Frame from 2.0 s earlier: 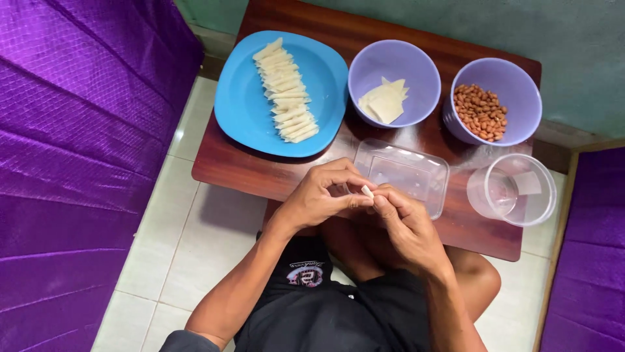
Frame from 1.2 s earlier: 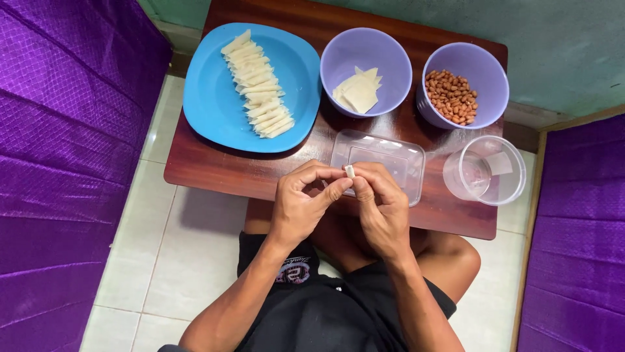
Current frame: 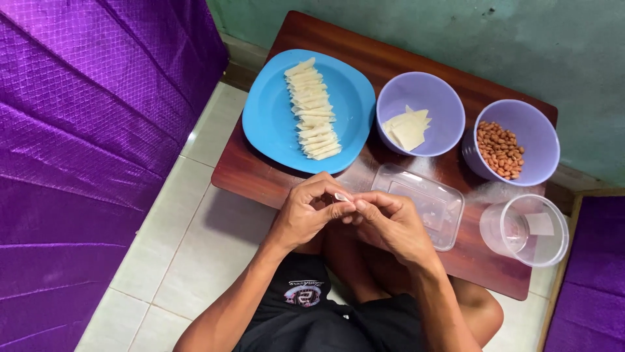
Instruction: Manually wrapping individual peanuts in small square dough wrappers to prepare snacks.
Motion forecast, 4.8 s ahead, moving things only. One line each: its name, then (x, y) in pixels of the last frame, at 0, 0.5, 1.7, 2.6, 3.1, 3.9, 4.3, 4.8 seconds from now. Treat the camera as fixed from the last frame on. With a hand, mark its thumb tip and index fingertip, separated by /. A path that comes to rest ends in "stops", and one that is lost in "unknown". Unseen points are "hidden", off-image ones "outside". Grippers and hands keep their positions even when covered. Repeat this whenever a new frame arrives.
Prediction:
rolled dough wrapper with peanut: (342, 198) (310, 138) (298, 76) hidden hidden hidden hidden hidden
left hand: (356, 208)/(354, 200) (308, 144)/(305, 136) (288, 81)/(292, 80) (354, 104)/(357, 96) (416, 135)/(421, 132) (402, 149)/(413, 127) (400, 151)/(411, 127) (400, 153)/(420, 126)
right hand: (359, 199)/(350, 198) (321, 142)/(316, 138) (313, 84)/(309, 81) (453, 120)/(449, 108) (427, 176)/(425, 168) (423, 177)/(423, 172) stops

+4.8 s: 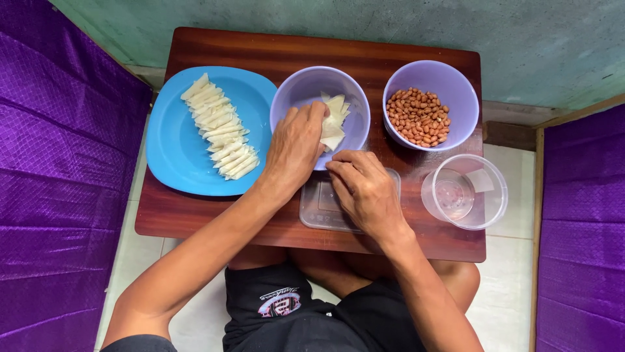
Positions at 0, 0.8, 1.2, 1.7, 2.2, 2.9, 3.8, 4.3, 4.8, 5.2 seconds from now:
stack of square dough wrappers: (331, 125) (332, 127) (315, 142) (322, 131) (323, 130) (322, 130) (323, 128) (323, 128) (319, 121) (313, 121)
left hand: (319, 146)/(325, 114) (323, 138)/(323, 129) (312, 140)/(309, 131) (315, 133)/(320, 127) (316, 133)/(322, 120) (308, 146)/(311, 134) (311, 140)/(316, 132) (308, 145)/(313, 136) (319, 132)/(321, 107) (304, 126)/(304, 96)
right hand: (332, 170)/(327, 166) (332, 171)/(328, 167) (331, 171)/(327, 167) (333, 172)/(328, 167) (334, 173)/(328, 168) (333, 174)/(327, 169) (333, 173)/(328, 168) (333, 174)/(328, 169) (331, 167)/(325, 164) (335, 159)/(327, 153)

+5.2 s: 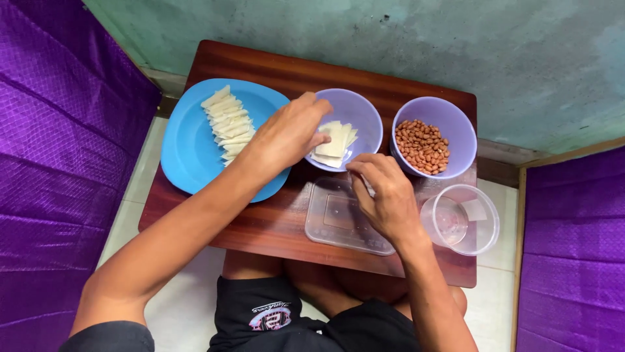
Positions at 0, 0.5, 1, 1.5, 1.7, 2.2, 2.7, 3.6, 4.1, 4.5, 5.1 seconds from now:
left hand: (323, 140)/(327, 113) (317, 194)/(322, 178) (331, 162)/(332, 160) (329, 173)/(327, 160) (332, 208)/(333, 197) (328, 227)/(331, 222) (326, 223)/(330, 220) (318, 218)/(312, 181) (309, 211)/(304, 227) (372, 272)/(372, 207) (375, 259)/(395, 206)
right hand: (352, 173)/(345, 167) (365, 202)/(359, 191) (396, 185)/(397, 172) (396, 198)/(392, 186) (375, 223)/(372, 213) (365, 234)/(361, 228) (363, 232)/(359, 227) (332, 212)/(315, 185) (396, 226)/(386, 222) (382, 238)/(382, 204) (394, 250)/(398, 209)

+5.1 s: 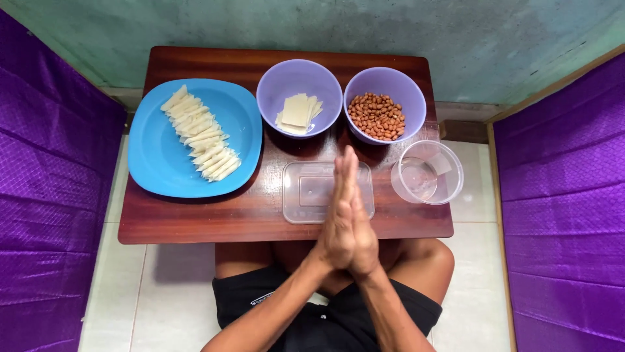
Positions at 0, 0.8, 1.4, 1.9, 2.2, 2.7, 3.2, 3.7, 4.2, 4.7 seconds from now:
left hand: (342, 203)/(354, 154) (287, 165)/(290, 201) (309, 170)/(313, 171) (308, 168)/(313, 170) (292, 165)/(310, 153) (291, 164)/(312, 151) (313, 172)/(323, 159) (355, 94)/(354, 79) (355, 106)/(352, 88) (356, 106)/(354, 91)
right hand: (361, 196)/(361, 160) (368, 177)/(355, 199) (360, 183)/(367, 185) (364, 179)/(354, 169) (346, 179)/(348, 169) (371, 181)/(359, 168) (366, 184)/(363, 170) (393, 125)/(388, 111) (370, 117)/(367, 108) (382, 87)/(389, 99)

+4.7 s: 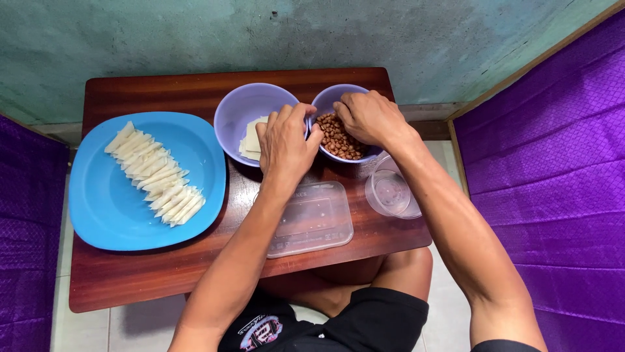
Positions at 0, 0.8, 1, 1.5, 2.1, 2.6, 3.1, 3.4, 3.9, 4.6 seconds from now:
right hand: (339, 106)/(348, 115) (343, 128)/(339, 121) (352, 110)/(346, 111) (333, 148)/(334, 119) (349, 113)/(351, 116) (344, 149)/(338, 125) (353, 107)/(362, 121) (352, 110)/(354, 114) (336, 116)/(338, 117) (338, 123)/(339, 116)

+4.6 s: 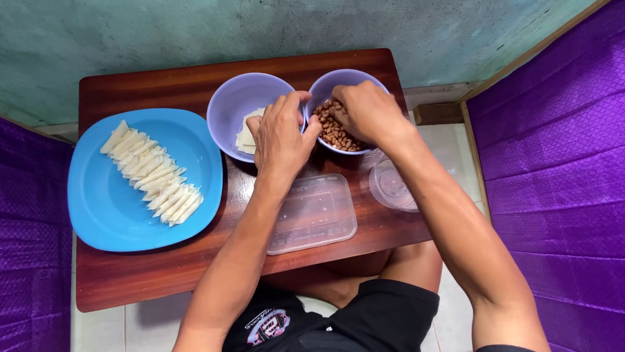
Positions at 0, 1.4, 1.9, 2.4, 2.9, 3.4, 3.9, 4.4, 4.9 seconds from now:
left hand: (314, 122)/(308, 100) (311, 118)/(305, 97) (318, 214)/(319, 198) (322, 239)/(327, 226) (307, 236)/(310, 224) (311, 236)/(310, 227) (309, 239)/(303, 226) (250, 203)/(254, 186) (204, 138)/(198, 116)
right hand: (339, 112)/(340, 104) (352, 116)/(347, 99) (324, 229)/(318, 225) (325, 237)/(323, 235) (330, 238)/(326, 231) (343, 228)/(341, 221) (329, 222)/(324, 215) (285, 180)/(279, 172) (262, 134)/(258, 135)

